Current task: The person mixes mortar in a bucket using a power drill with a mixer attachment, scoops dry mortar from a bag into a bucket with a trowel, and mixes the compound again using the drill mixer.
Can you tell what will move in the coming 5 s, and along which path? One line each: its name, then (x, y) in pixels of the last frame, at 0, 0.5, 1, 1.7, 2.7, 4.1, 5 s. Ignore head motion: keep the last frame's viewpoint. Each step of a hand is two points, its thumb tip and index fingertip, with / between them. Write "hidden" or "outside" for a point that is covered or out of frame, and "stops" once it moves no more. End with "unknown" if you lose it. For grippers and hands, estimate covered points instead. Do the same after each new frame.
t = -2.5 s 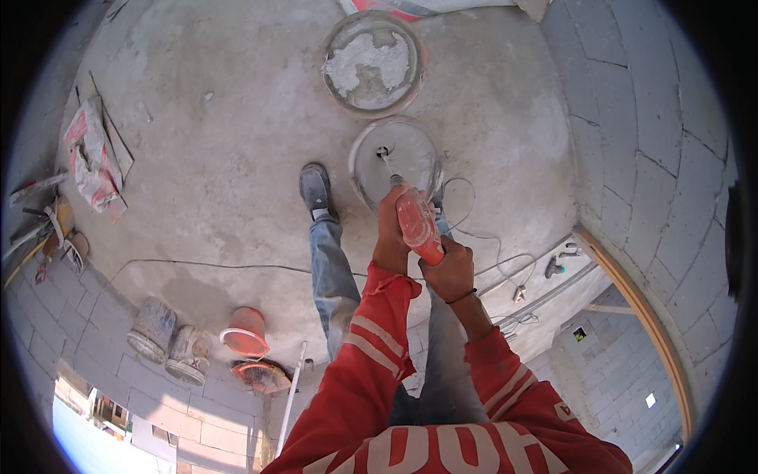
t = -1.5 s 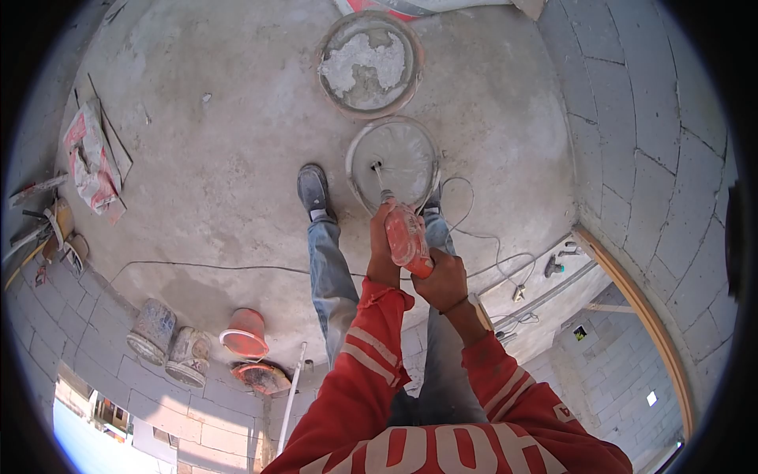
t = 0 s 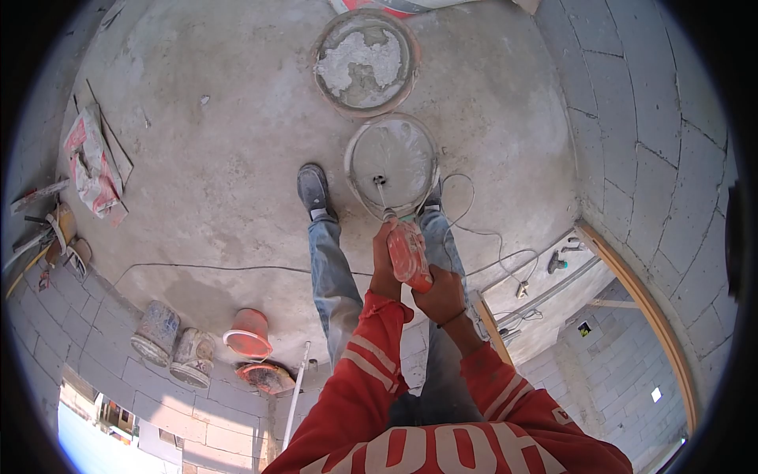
red power drill with mixer attachment: (406, 252) (407, 252) (408, 251) (408, 254) (413, 256) (432, 247) (435, 236)
left hand: (391, 218)/(408, 224) (390, 217)/(407, 223) (393, 215)/(410, 222) (394, 219)/(408, 224) (401, 219)/(415, 226) (424, 212)/(429, 216) (426, 196)/(433, 203)
right hand: (416, 284)/(426, 280) (416, 281)/(426, 277) (417, 282)/(428, 278) (417, 284)/(426, 280) (418, 287)/(427, 281) (439, 278)/(446, 273) (439, 267)/(448, 262)

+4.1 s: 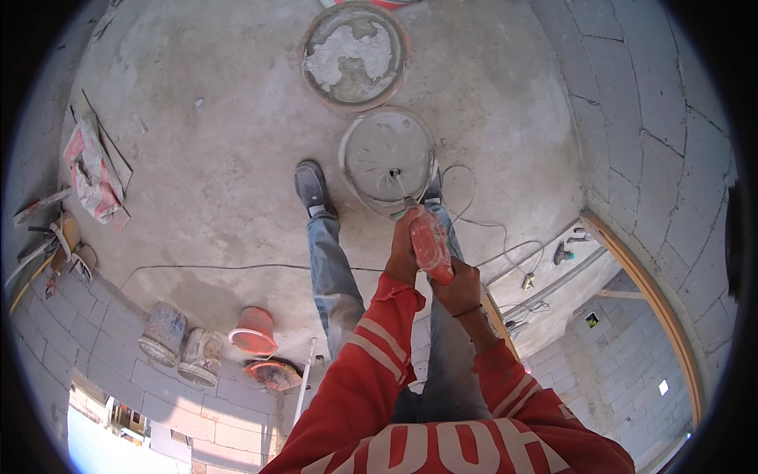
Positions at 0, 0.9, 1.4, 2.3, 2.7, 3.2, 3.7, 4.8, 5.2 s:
red power drill with mixer attachment: (429, 243) (431, 231) (432, 224) (405, 219) (403, 221) (401, 223) (393, 227) (380, 244) (388, 251)
left hand: (419, 206)/(425, 211) (421, 190)/(428, 197) (420, 182)/(429, 191) (388, 177)/(403, 184) (386, 179)/(404, 189) (385, 182)/(398, 188) (374, 187)/(392, 192) (360, 210)/(383, 213) (367, 220)/(391, 223)
right hand: (436, 274)/(444, 269) (436, 263)/(445, 258) (441, 258)/(447, 249) (414, 253)/(425, 244) (413, 255)/(424, 249) (411, 253)/(422, 246) (404, 258)/(417, 251) (394, 276)/(405, 269) (399, 283)/(411, 279)

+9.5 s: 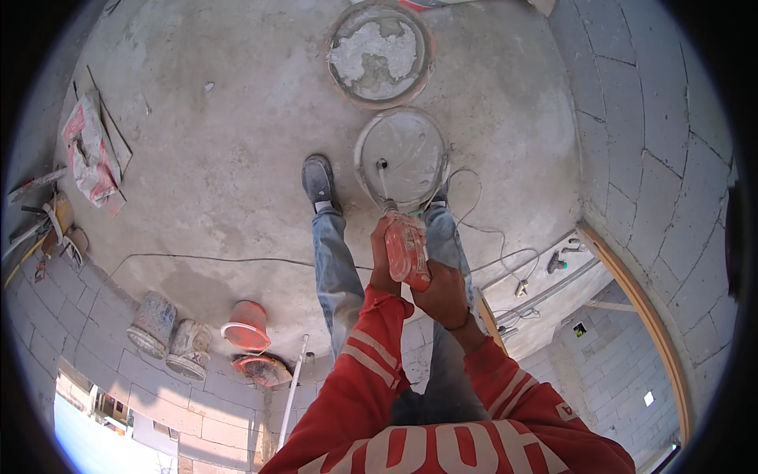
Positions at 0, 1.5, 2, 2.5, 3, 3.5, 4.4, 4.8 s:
red power drill with mixer attachment: (406, 248) (408, 244) (416, 241) (416, 238) (418, 231) (428, 235) (416, 249) (415, 247)
left hand: (386, 212)/(409, 219) (390, 209)/(411, 216) (398, 203)/(414, 208) (401, 200)/(413, 203) (404, 193)/(414, 198) (416, 197)/(427, 203) (403, 213)/(412, 216) (401, 210)/(415, 215)
right hand: (416, 279)/(427, 275) (417, 277)/(428, 271) (425, 274)/(435, 269) (429, 268)/(439, 265) (428, 263)/(439, 260) (434, 267)/(444, 263) (427, 280)/(438, 277) (427, 277)/(437, 274)

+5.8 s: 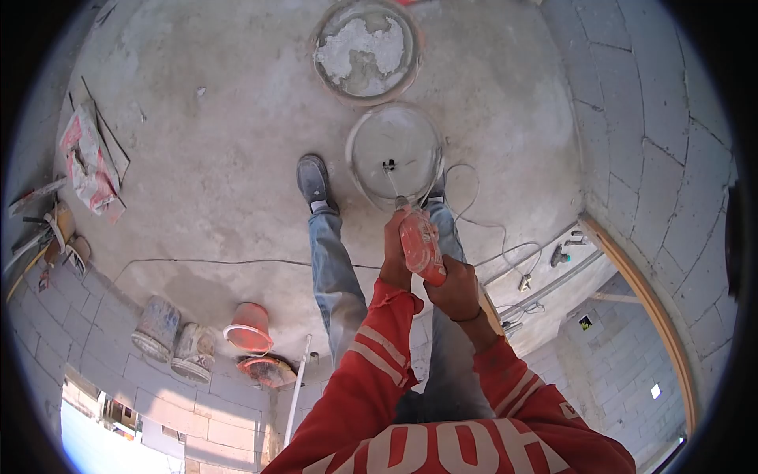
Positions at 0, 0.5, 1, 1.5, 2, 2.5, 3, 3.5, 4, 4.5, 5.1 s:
red power drill with mixer attachment: (420, 244) (423, 242) (425, 241) (425, 244) (420, 244) (418, 239) (423, 238) (428, 242) (432, 244) (427, 242) (433, 236)
right hand: (429, 277)/(441, 273) (431, 275)/(442, 271) (435, 272)/(446, 268) (434, 275)/(445, 272) (432, 273)/(442, 269) (428, 272)/(439, 267) (433, 269)/(443, 266) (437, 274)/(446, 270) (440, 276)/(449, 271) (436, 274)/(445, 269) (441, 268)/(450, 260)

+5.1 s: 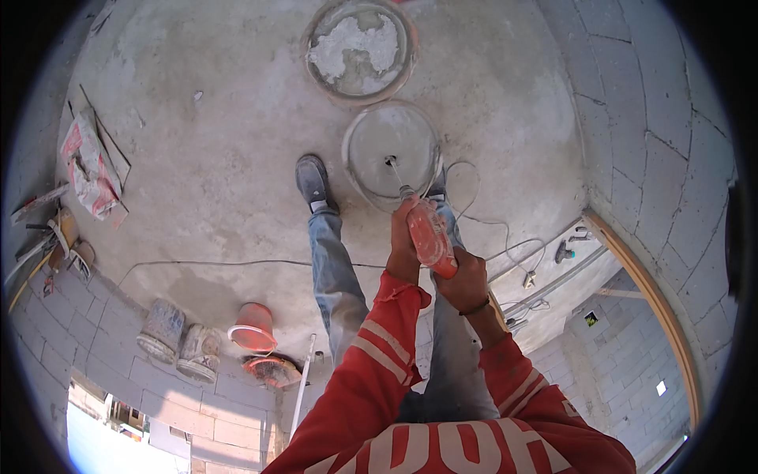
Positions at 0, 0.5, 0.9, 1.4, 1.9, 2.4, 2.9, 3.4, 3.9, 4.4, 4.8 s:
red power drill with mixer attachment: (430, 236) (437, 233) (441, 228) (440, 219) (442, 218) (430, 216) (418, 224) (430, 214) (438, 235) (428, 246) (420, 240)
left hand: (412, 196)/(422, 201) (422, 192)/(429, 196) (428, 187)/(434, 192) (424, 176)/(433, 182) (425, 175)/(435, 181) (412, 173)/(420, 178) (397, 182)/(411, 187) (411, 171)/(421, 177) (424, 194)/(433, 201) (412, 209)/(420, 211) (403, 201)/(416, 206)
right hand: (438, 268)/(448, 260) (445, 264)/(454, 256) (448, 261)/(457, 255) (448, 253)/(456, 244) (449, 251)/(459, 243) (438, 250)/(449, 242) (428, 255)/(438, 249) (439, 246)/(447, 237) (441, 269)/(448, 259) (435, 278)/(443, 271) (429, 270)/(437, 264)

